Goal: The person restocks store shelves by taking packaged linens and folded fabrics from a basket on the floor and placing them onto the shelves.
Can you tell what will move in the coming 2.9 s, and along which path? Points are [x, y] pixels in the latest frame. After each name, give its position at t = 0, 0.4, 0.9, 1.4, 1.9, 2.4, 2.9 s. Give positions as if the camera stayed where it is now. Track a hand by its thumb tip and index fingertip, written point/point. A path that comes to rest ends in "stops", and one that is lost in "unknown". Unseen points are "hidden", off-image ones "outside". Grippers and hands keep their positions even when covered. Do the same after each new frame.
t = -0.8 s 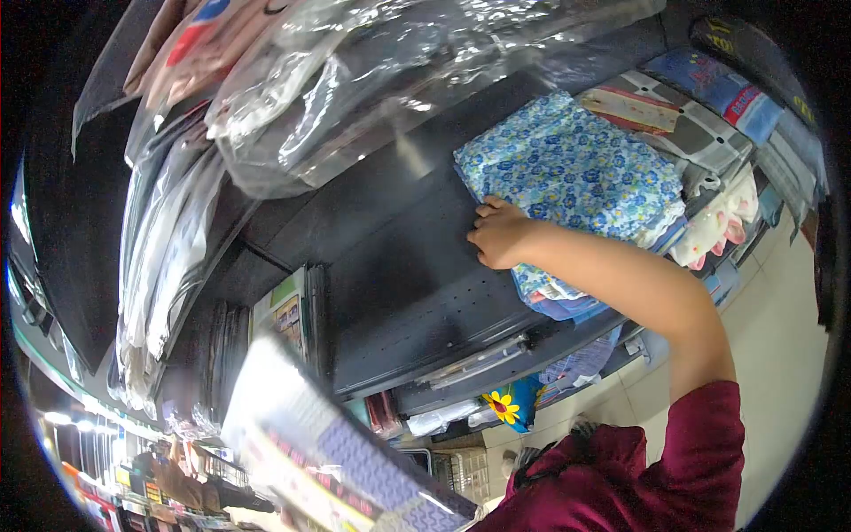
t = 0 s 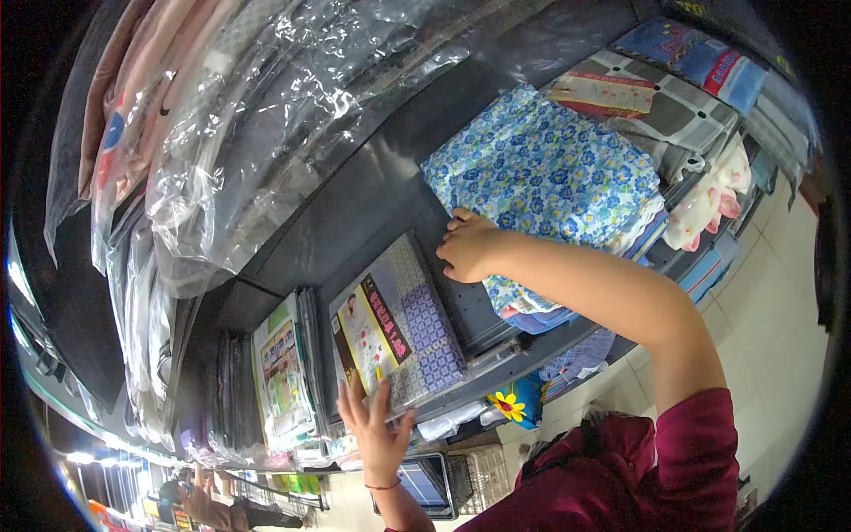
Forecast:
packaged purple patterned cloth: [395, 330] [389, 314] [376, 292] [368, 299] [362, 311] [362, 311] hidden
left hand: [408, 412]/[386, 384] [409, 387]/[393, 364] [395, 355]/[377, 328] [373, 356]/[352, 339] [392, 399]/[370, 383] [395, 456]/[382, 441] [426, 529]/[425, 526]
right hand: [451, 272]/[455, 257] [451, 270]/[457, 258] [451, 271]/[452, 257] [444, 271]/[444, 261] [434, 275]/[430, 266] [415, 269]/[414, 257] [392, 486]/[397, 485]

